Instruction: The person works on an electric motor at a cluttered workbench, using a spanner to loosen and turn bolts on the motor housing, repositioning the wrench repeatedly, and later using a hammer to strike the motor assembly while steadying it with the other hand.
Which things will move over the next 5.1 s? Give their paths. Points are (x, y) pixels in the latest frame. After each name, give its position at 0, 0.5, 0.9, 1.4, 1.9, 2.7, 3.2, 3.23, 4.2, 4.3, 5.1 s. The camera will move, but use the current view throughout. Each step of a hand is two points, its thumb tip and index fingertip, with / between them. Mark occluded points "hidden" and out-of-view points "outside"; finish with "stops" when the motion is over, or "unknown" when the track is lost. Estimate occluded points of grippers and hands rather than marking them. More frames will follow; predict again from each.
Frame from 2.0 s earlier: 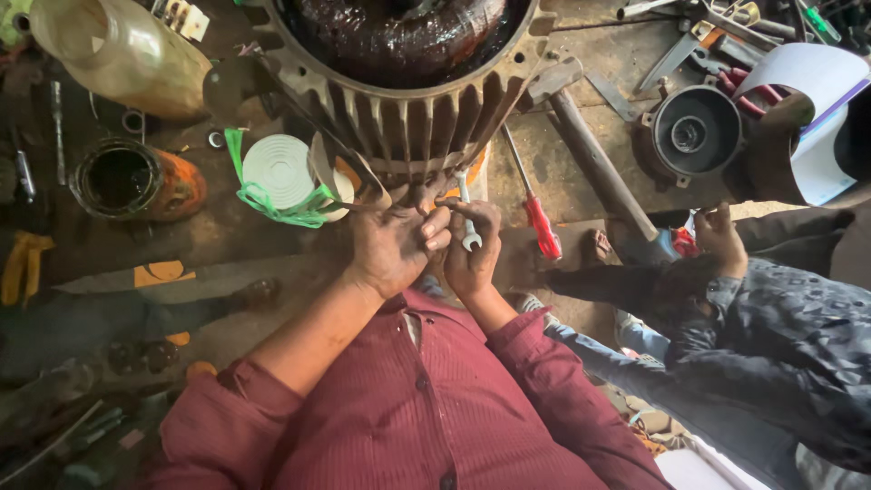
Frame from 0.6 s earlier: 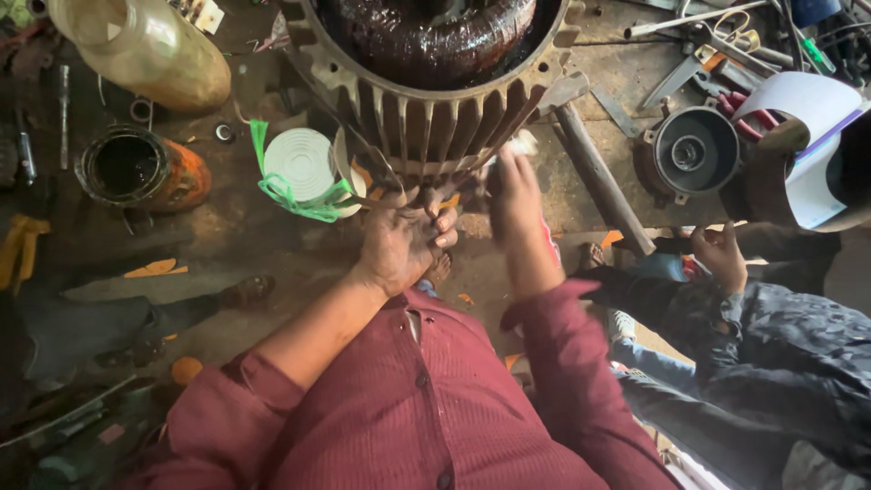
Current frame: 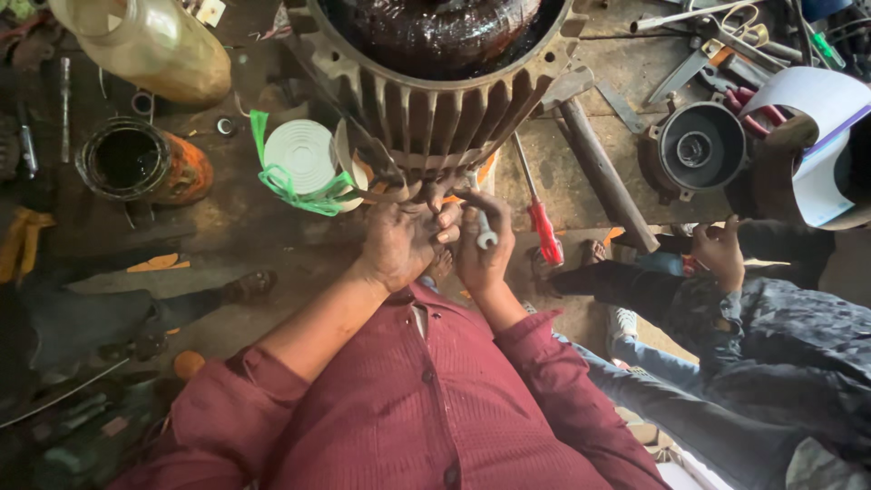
silver open-ended spanner: (482, 218) (511, 151) (530, 196) (475, 213) (465, 212) (503, 199) (508, 143) (507, 140) (494, 205) (493, 207) (541, 120)
right hand: (472, 210)/(475, 195) (511, 144)/(492, 149) (529, 195)/(517, 186) (466, 219)/(474, 202) (445, 218)/(466, 199) (509, 209)/(507, 196) (512, 129)/(497, 132) (509, 121)/(495, 123) (496, 214)/(499, 205) (493, 216)/(497, 206) (552, 111)/(541, 110)

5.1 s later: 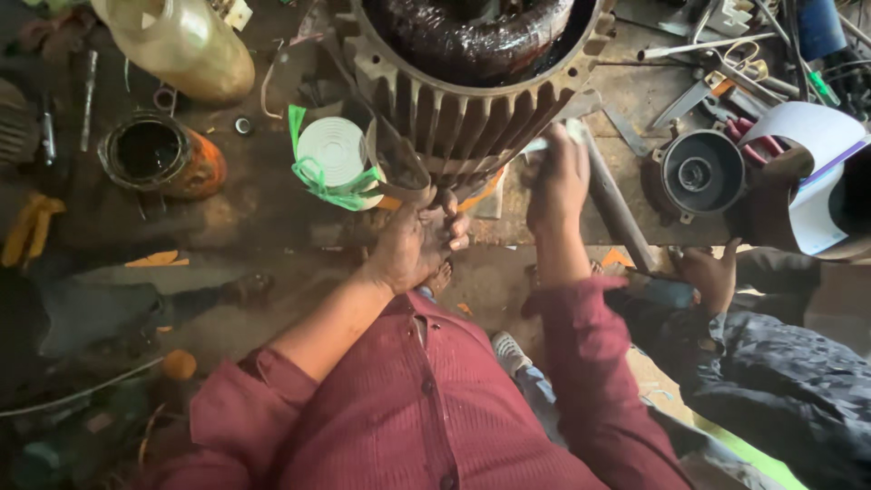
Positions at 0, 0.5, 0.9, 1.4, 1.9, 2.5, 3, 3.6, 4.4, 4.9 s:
silver open-ended spanner: (548, 139) (500, 219) (505, 214) (530, 210) (495, 218) (520, 214) (485, 224) (498, 219) (540, 195) (494, 218)
right hand: (560, 131)/(549, 130) (499, 226)/(504, 218) (507, 210)/(505, 205) (534, 209)/(533, 202) (490, 217)/(496, 208) (525, 215)/(526, 209) (481, 228)/(486, 222) (493, 219)/(494, 211) (548, 195)/(548, 189) (491, 226)/(495, 217)

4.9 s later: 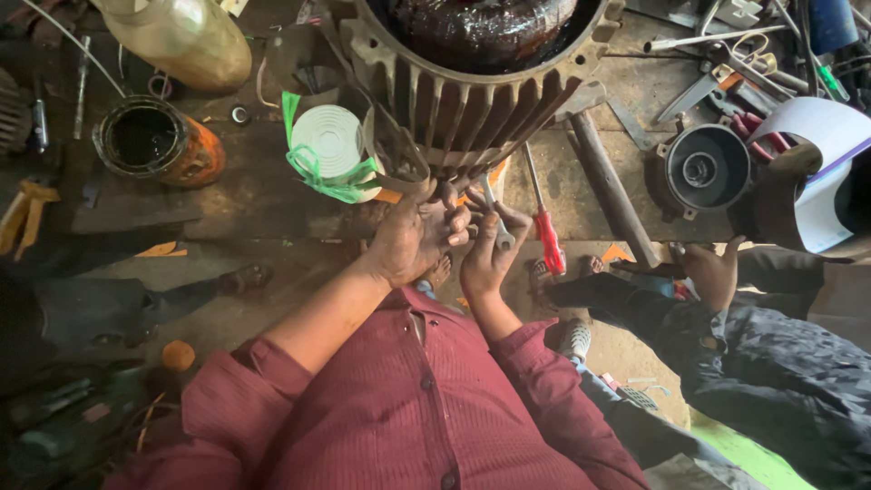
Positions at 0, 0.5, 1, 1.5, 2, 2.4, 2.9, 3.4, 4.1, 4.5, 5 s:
silver open-ended spanner: (495, 212) (557, 187) (495, 212) (562, 128) (500, 210) (533, 158) (516, 209) (507, 208) (530, 206) (489, 214) (515, 203)
right hand: (492, 220)/(496, 211) (559, 181)/(561, 176) (489, 214)/(499, 207) (553, 140)/(553, 111) (496, 213)/(504, 206) (534, 146)/(523, 140) (524, 212)/(526, 206) (512, 219)/(512, 209) (533, 206)/(539, 197) (479, 221)/(493, 212) (521, 190)/(516, 190)

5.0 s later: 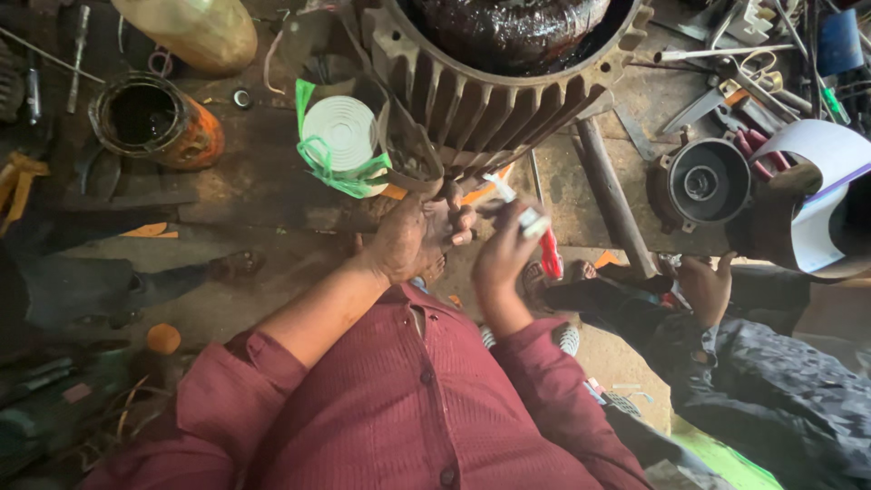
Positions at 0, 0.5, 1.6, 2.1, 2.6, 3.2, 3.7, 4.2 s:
silver open-ended spanner: (516, 206) (558, 195) (507, 214) (554, 190) (496, 217) (572, 141) (495, 215) (534, 143)
right hand: (522, 192)/(518, 192) (557, 198)/(562, 197) (503, 207)/(509, 200) (556, 190)/(554, 186) (488, 229)/(490, 220) (597, 148)/(588, 139) (491, 220)/(502, 212) (520, 135)/(509, 121)

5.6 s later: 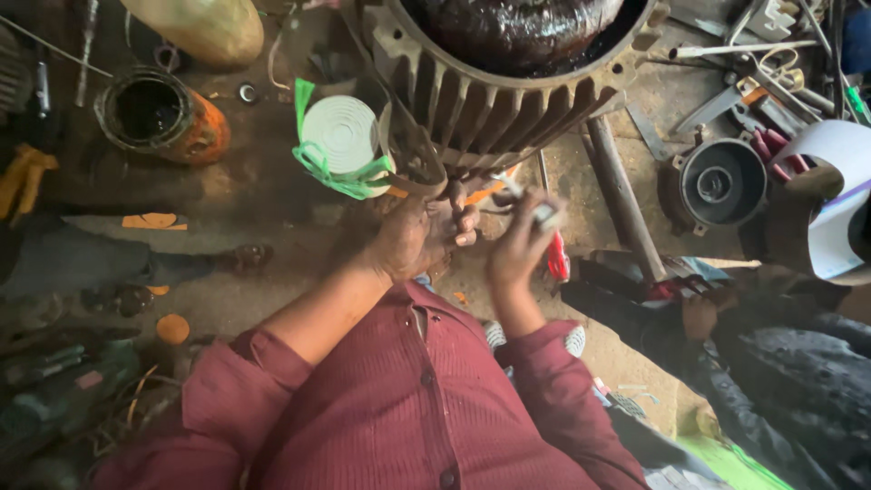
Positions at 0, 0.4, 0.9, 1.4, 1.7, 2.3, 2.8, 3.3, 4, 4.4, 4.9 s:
silver open-ended spanner: (527, 199) (573, 170) (506, 211) (516, 210) (511, 214) (567, 182) (493, 216) (491, 213) (516, 205) (561, 144) (498, 210)
right hand: (533, 194)/(534, 189) (581, 174)/(578, 165) (507, 219)/(513, 213) (512, 210)/(517, 206) (505, 217)/(511, 212) (576, 176)/(572, 170) (485, 217)/(502, 210) (483, 210)/(499, 202) (519, 197)/(515, 188) (576, 140)/(571, 139) (490, 210)/(499, 204)

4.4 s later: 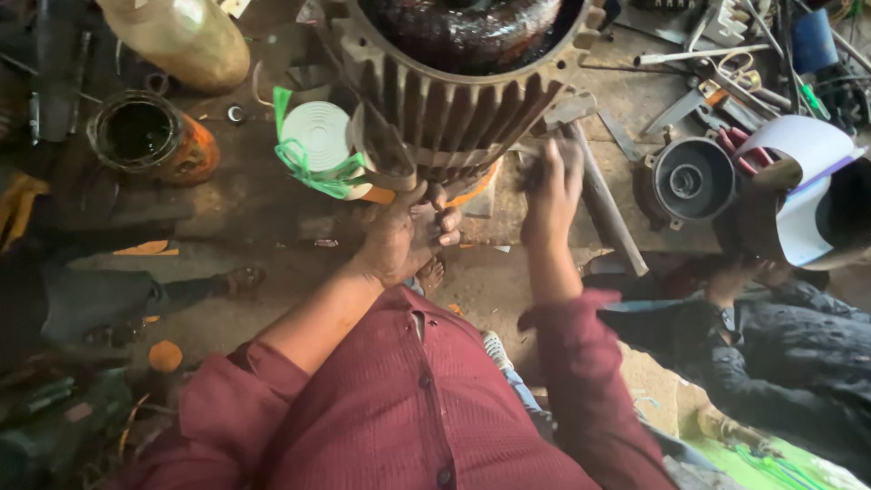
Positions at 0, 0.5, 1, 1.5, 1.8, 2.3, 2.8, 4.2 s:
silver open-ended spanner: (539, 151) (482, 216) (491, 217) (546, 183) (498, 214) (485, 221) (487, 220) (493, 213)
right hand: (552, 146)/(548, 145) (475, 217)/(484, 211) (496, 214)/(497, 207) (552, 181)/(547, 173) (497, 222)/(500, 217) (483, 228)/(489, 222) (485, 225)/(492, 220) (493, 217)/(497, 213)

